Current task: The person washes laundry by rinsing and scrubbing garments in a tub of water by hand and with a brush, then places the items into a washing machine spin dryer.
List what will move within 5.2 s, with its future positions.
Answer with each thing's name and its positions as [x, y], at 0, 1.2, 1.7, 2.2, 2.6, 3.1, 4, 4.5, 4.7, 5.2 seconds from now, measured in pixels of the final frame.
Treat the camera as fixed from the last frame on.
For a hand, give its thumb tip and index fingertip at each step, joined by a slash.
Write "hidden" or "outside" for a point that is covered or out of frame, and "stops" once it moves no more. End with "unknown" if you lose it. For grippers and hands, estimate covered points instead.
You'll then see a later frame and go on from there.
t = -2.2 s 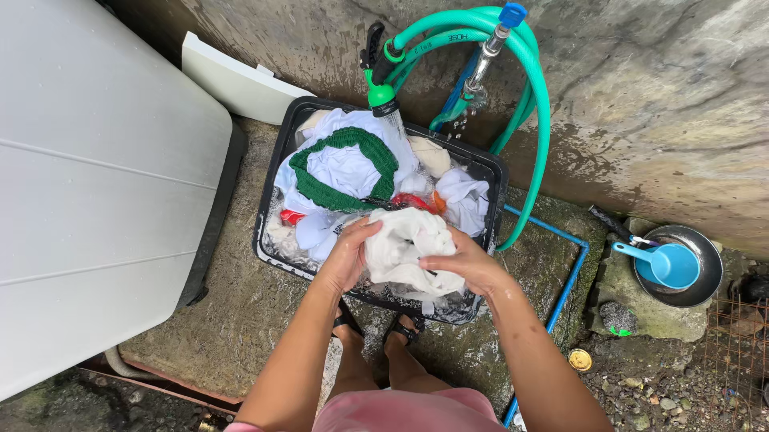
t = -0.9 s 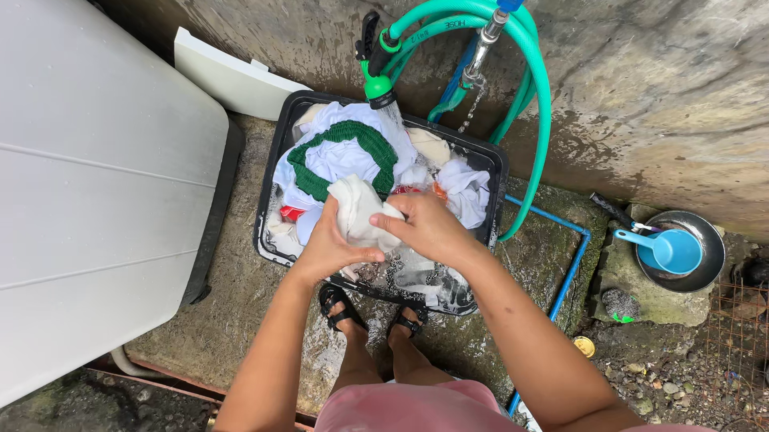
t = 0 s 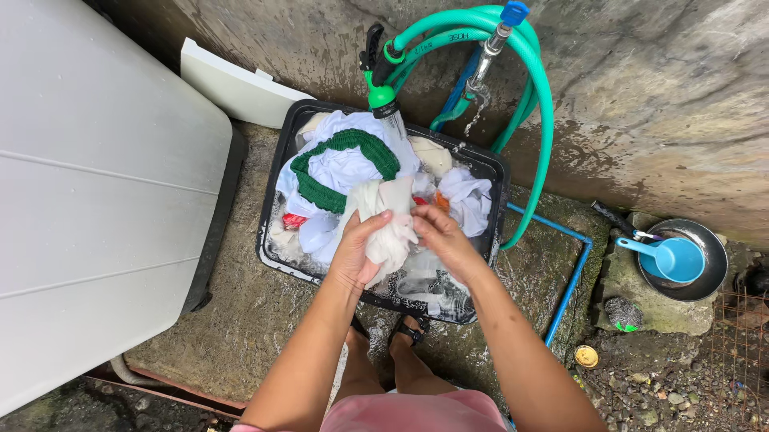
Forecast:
white New York T-shirt: [384, 226] [426, 252] [448, 268] [423, 269] [407, 239] [411, 248] [400, 236] [429, 219] [418, 242] [367, 248]
left hand: [384, 210]/[390, 191] [353, 239]/[364, 246] [395, 269]/[395, 252] [408, 251]/[404, 237] [384, 254]/[384, 242] [385, 241]/[376, 242] [398, 275]/[385, 239] [440, 260]/[467, 229] [391, 264]/[411, 229] [424, 216]/[405, 240]
right hand: [415, 219]/[410, 218] [487, 253]/[490, 243] [406, 265]/[418, 261] [437, 272]/[427, 253] [439, 263]/[435, 254] [448, 263]/[450, 256] [412, 251]/[411, 247] [472, 227]/[459, 230] [436, 210]/[416, 215] [339, 293]/[337, 283]

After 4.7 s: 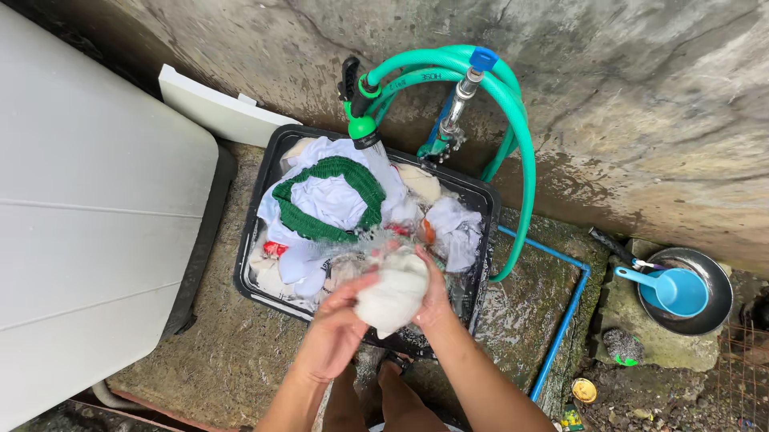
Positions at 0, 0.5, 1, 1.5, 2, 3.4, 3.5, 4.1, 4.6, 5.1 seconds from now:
white New York T-shirt: [393, 292] [341, 295] [289, 268] [20, 169] [15, 107] outside outside outside outside outside
left hand: [362, 318]/[383, 281] [402, 261]/[383, 285] [288, 211]/[305, 239] outside [1, 88]/outside outside outside outside outside outside
right hand: [414, 256]/[395, 259] [308, 345]/[306, 334] [291, 314]/[302, 306] [72, 181]/[81, 164] [35, 136]/[47, 110] outside outside outside outside outside

